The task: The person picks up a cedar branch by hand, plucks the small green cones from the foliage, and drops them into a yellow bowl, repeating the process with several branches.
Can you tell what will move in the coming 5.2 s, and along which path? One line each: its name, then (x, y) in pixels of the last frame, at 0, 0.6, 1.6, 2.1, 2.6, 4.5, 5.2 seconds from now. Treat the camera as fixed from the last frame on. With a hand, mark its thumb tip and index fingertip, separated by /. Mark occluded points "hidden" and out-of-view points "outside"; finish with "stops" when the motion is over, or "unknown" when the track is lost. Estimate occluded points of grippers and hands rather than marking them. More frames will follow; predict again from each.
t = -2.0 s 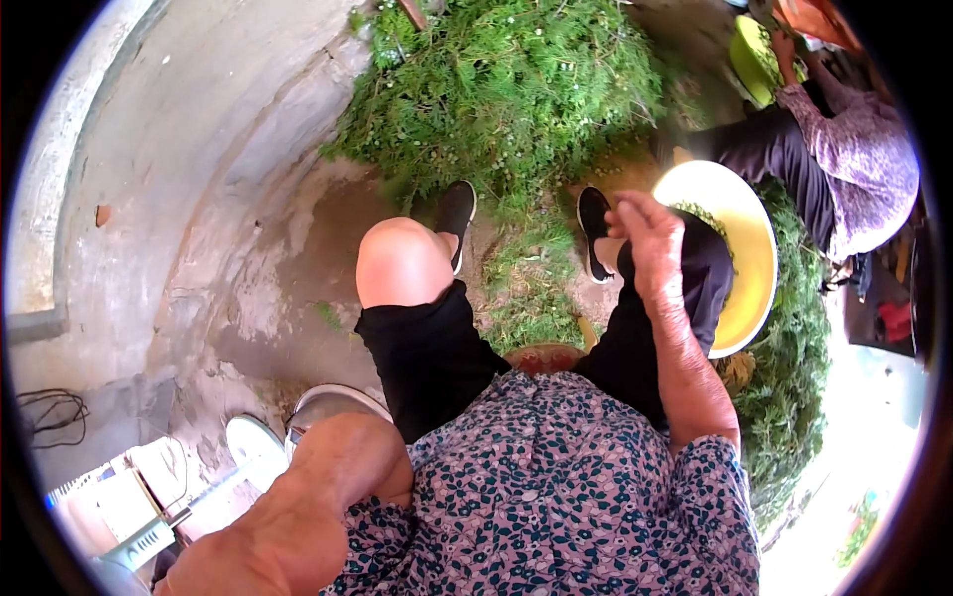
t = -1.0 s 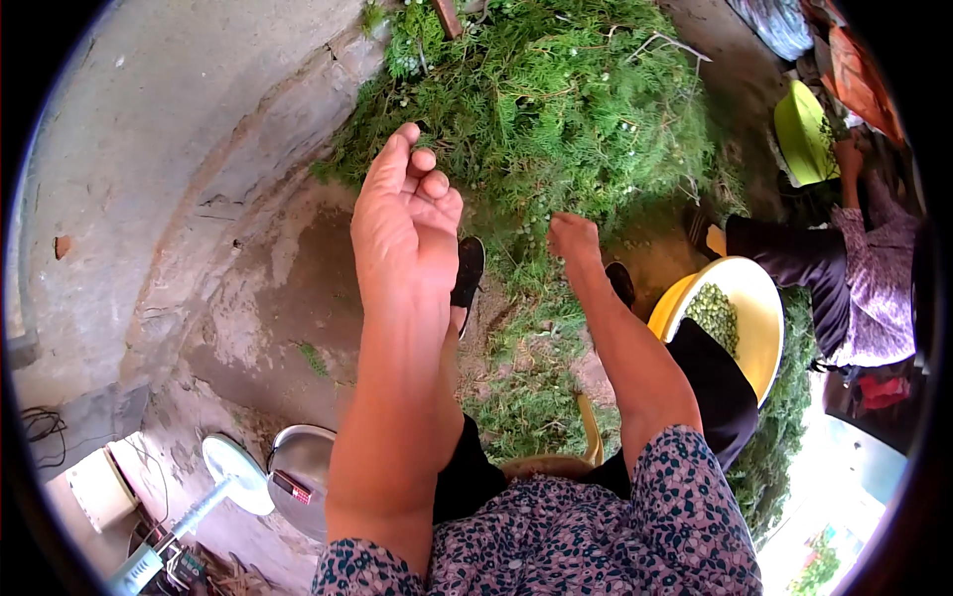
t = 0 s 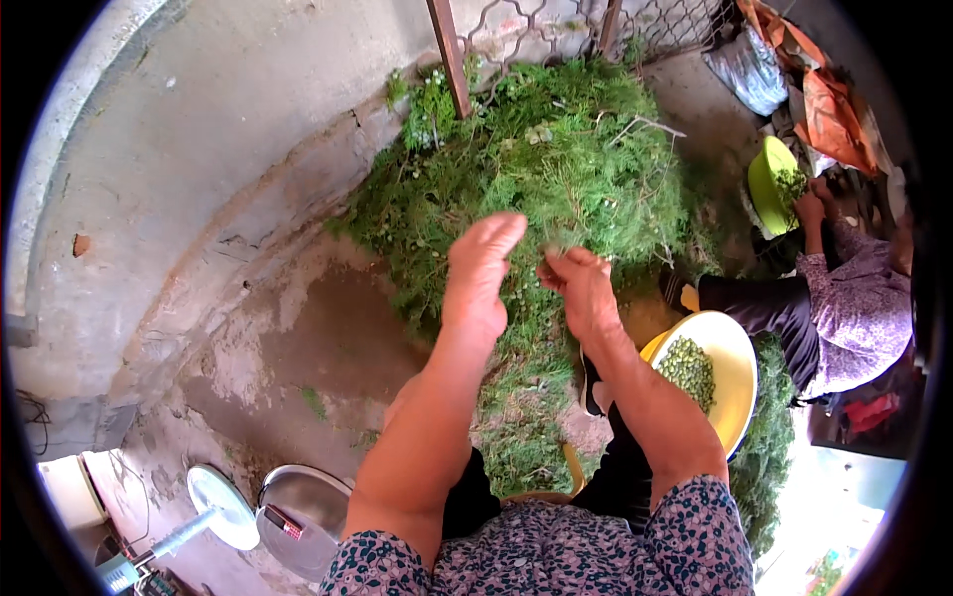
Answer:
small cedar sprig: (530, 250) (532, 252) (594, 257) (597, 255) (601, 255) (577, 268) (592, 265)
handful of small green cones: hidden (516, 192) (597, 237) (599, 241) (632, 250) (623, 263) (652, 263)
left hand: (516, 213)/(511, 217) (561, 214)/(546, 196) (615, 255)/(619, 256) (619, 256)/(618, 261) (625, 262)/(621, 250) (598, 283)/(570, 290) (614, 288)/(573, 296)
right hand: (549, 248)/(543, 254) (544, 322)/(538, 311) (645, 242)/(630, 234) (635, 246)/(624, 241) (661, 243)/(640, 240) (616, 271)/(616, 256) (676, 246)/(652, 236)

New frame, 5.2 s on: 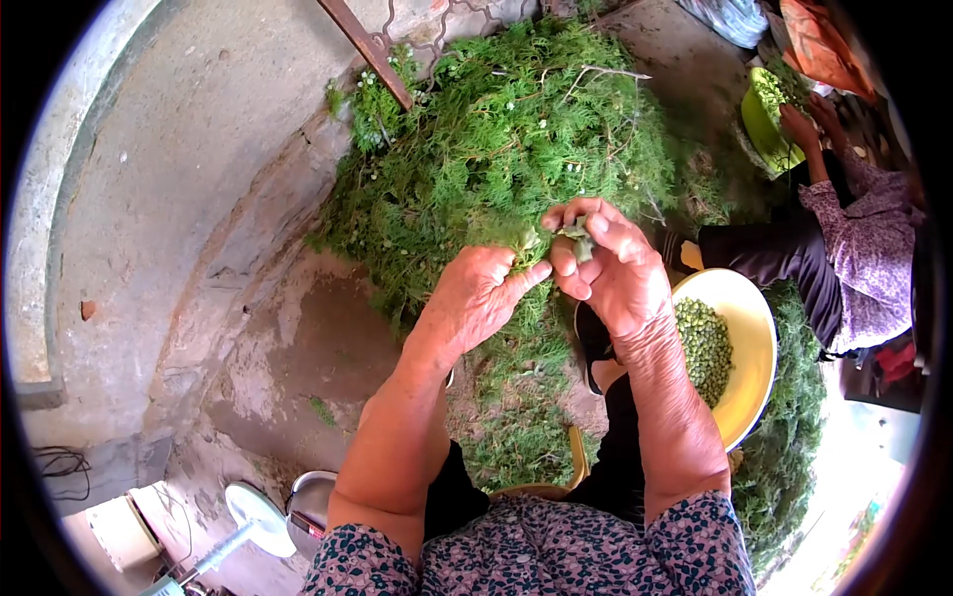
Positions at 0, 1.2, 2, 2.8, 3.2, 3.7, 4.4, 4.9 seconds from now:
small cedar sprig: (517, 249) (500, 252) (479, 309) hidden hidden hidden hidden hidden
handful of small green cones: (575, 238) (697, 243) hidden hidden hidden hidden hidden hidden
left hand: (545, 272)/(500, 287) (475, 207)/(506, 213) (424, 207)/(434, 230) (367, 207)/(370, 217) (473, 230)/(473, 239) (486, 238)/(497, 245) (449, 233)/(460, 231) (451, 215)/(489, 234)
right hand: (601, 211)/(572, 204) (705, 205)/(697, 198) (551, 345)/(550, 308) (801, 489)/(796, 490) (681, 269)/(675, 262) (480, 226)/(484, 215) (495, 159)/(494, 148) (519, 151)/(514, 136)

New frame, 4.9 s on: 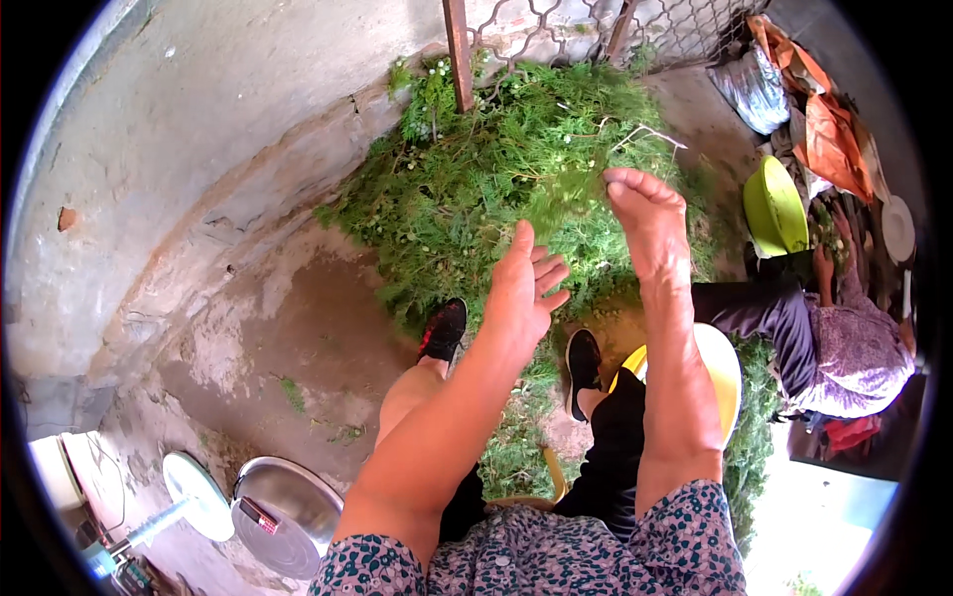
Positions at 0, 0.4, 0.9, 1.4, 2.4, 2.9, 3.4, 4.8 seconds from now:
leafy cedar branch: (566, 201) (573, 213) (582, 190) (620, 210) (644, 237) (613, 235) (603, 229) (602, 248)
handful of small green cones: hidden hidden hidden hidden (655, 215) (620, 223) (617, 226) (645, 264)
left hand: (528, 223)/(544, 250) (572, 244)/(564, 225) (588, 233)/(582, 207) (614, 282)/(624, 256) (633, 305)/(646, 233) (621, 259)/(617, 254) (615, 253)/(610, 240) (615, 265)/(612, 264)
right hand: (613, 186)/(609, 172) (645, 275)/(644, 260) (624, 276)/(607, 257) (627, 273)/(667, 230) (641, 260)/(632, 248) (630, 263)/(610, 262) (655, 263)/(669, 247) (652, 261)/(644, 252)

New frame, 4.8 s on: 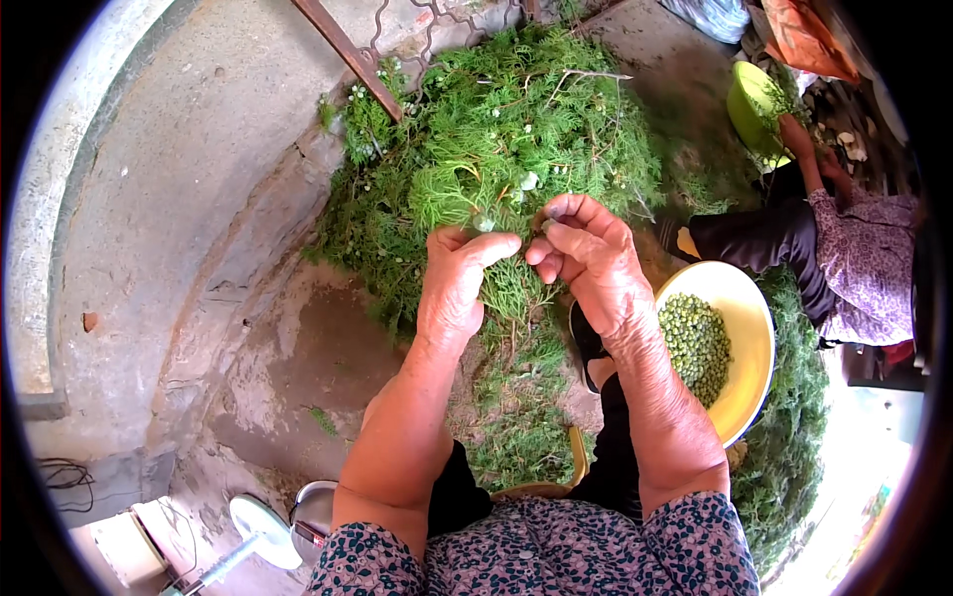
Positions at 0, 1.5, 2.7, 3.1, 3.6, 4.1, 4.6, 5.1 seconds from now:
leafy cedar branch: (494, 223) (500, 244) (515, 241) (511, 236) (509, 238) (519, 246) (482, 235) (509, 229)
handful of small green cones: (548, 225) (534, 224) (555, 227) (622, 226) (655, 233) (677, 238) (693, 242) hidden
left hand: (514, 237)/(513, 236) (512, 220)/(510, 225) (530, 232)/(520, 213) (528, 232)/(517, 222) (540, 249)/(529, 228) (539, 243)/(536, 240) (420, 194)/(436, 190) (450, 192)/(460, 186)
right hand: (552, 219)/(545, 212) (532, 237)/(528, 228) (548, 234)/(549, 213) (636, 187)/(629, 172) (534, 241)/(540, 231) (554, 226)/(546, 229) (681, 246)/(679, 232) (717, 312)/(716, 299)

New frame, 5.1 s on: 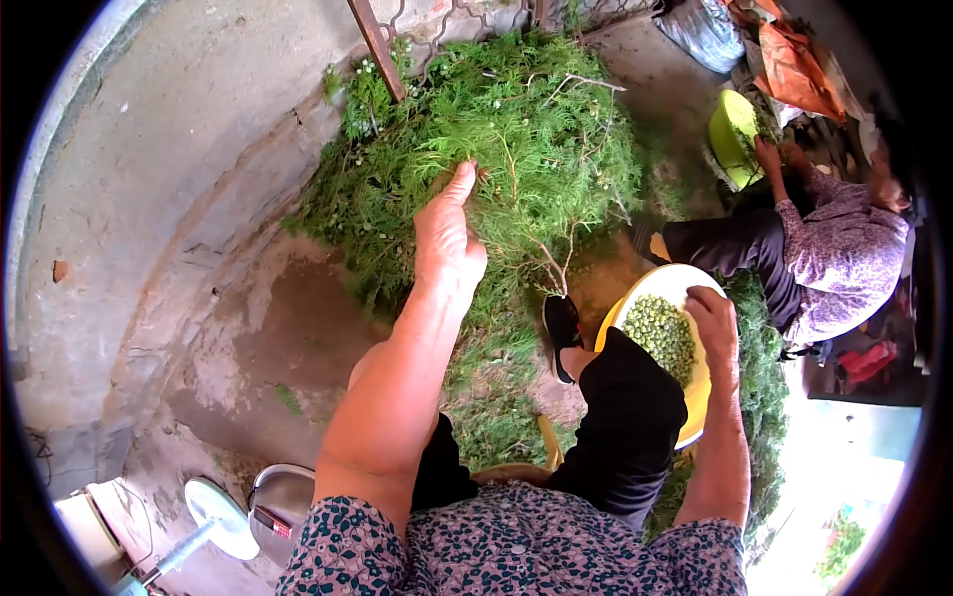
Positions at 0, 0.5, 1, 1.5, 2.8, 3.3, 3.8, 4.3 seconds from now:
leafy cedar branch: (514, 201) (539, 227) hidden hidden hidden hidden hidden hidden
forked cedar branch: hidden hidden hidden hidden (393, 259) (450, 191) (506, 142) (526, 144)
left hand: (464, 160)/(470, 158) (457, 170)/(454, 166) (368, 172)/(368, 169) (515, 218)/(520, 210) (501, 325)/(496, 303) (516, 289)/(513, 272) (430, 202)/(433, 200) (427, 188)/(441, 193)
right hand: (692, 301)/(691, 290) (619, 285)/(608, 294) (781, 465)/(778, 461) (593, 261)/(588, 253) (420, 246)/(418, 234) (483, 190)/(483, 192) (541, 186)/(527, 175) (571, 179)/(548, 171)

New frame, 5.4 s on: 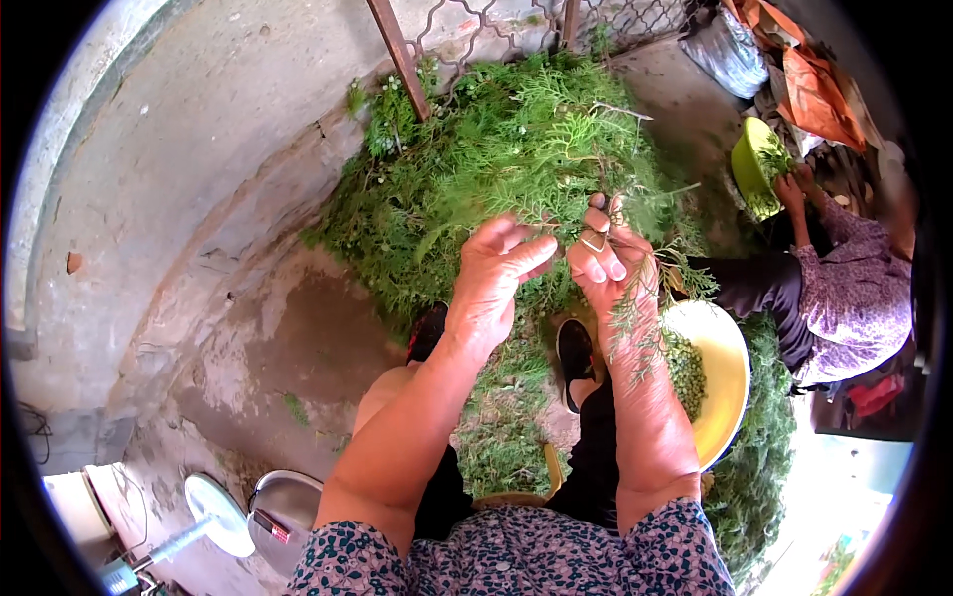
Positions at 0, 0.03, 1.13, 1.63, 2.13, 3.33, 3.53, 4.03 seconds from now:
forked cedar branch: (563, 194) (563, 194) (601, 199) (583, 211) (588, 227) (592, 237) (582, 239) (579, 264)
left hand: (546, 238)/(537, 220) (546, 240)/(539, 222) (542, 247)/(546, 233) (504, 240)/(523, 221) (553, 239)/(559, 229) (574, 262)/(573, 260) (591, 265)/(578, 277) (570, 236)/(573, 242)
right hand: (622, 220)/(604, 201) (620, 221)/(602, 202) (675, 221)/(655, 204) (633, 224)/(619, 211) (610, 234)/(586, 241) (578, 255)/(584, 246) (589, 248)/(590, 247) (629, 225)/(620, 224)

